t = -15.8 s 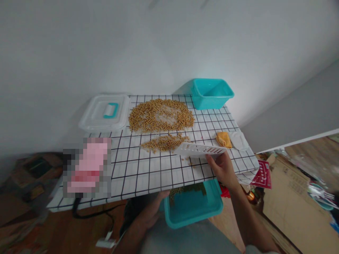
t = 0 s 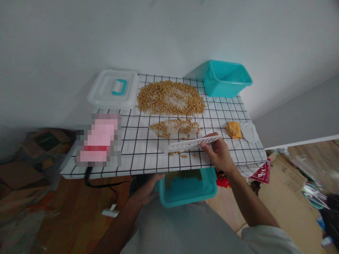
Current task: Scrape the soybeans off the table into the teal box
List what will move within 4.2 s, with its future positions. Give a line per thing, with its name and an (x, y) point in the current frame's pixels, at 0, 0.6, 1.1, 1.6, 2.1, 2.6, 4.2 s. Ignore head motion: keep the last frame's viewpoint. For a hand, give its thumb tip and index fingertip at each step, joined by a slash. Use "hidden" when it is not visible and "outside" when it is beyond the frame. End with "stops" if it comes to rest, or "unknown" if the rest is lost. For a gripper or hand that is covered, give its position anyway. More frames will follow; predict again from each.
white slotted plastic scraper: (193, 144) (193, 148) (195, 154) (202, 161) (207, 156) (200, 142) (207, 122)
right hand: (202, 144)/(203, 141) (203, 148)/(204, 145) (205, 152)/(207, 150) (208, 160)/(211, 158) (217, 156)/(219, 155) (207, 145)/(210, 141) (214, 127)/(216, 123)

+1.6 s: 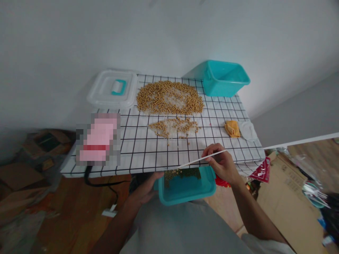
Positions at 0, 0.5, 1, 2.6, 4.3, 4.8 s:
white slotted plastic scraper: (200, 159) (205, 154) (199, 140) (205, 121) (203, 130) (204, 135)
right hand: (206, 158)/(209, 156) (215, 154)/(217, 153) (205, 143)/(208, 139) (212, 125)/(214, 121) (210, 132)/(213, 129) (212, 139)/(213, 135)

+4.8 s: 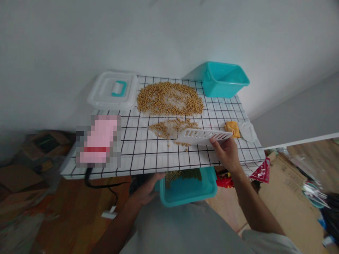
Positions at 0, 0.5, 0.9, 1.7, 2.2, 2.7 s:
white slotted plastic scraper: (204, 136) (207, 142) (211, 143) (216, 151) (215, 149) (209, 145)
right hand: (212, 140)/(214, 136) (213, 145)/(216, 141) (217, 146)/(220, 143) (222, 155)/(225, 152) (221, 153)/(224, 151) (215, 148)/(218, 146)

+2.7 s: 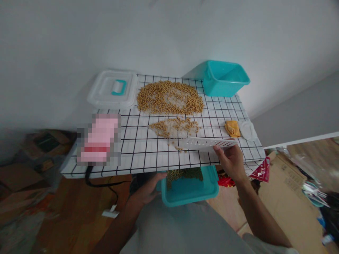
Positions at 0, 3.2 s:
white slotted plastic scraper: (209, 144) (201, 145)
right hand: (215, 147)/(218, 144) (207, 147)/(211, 145)

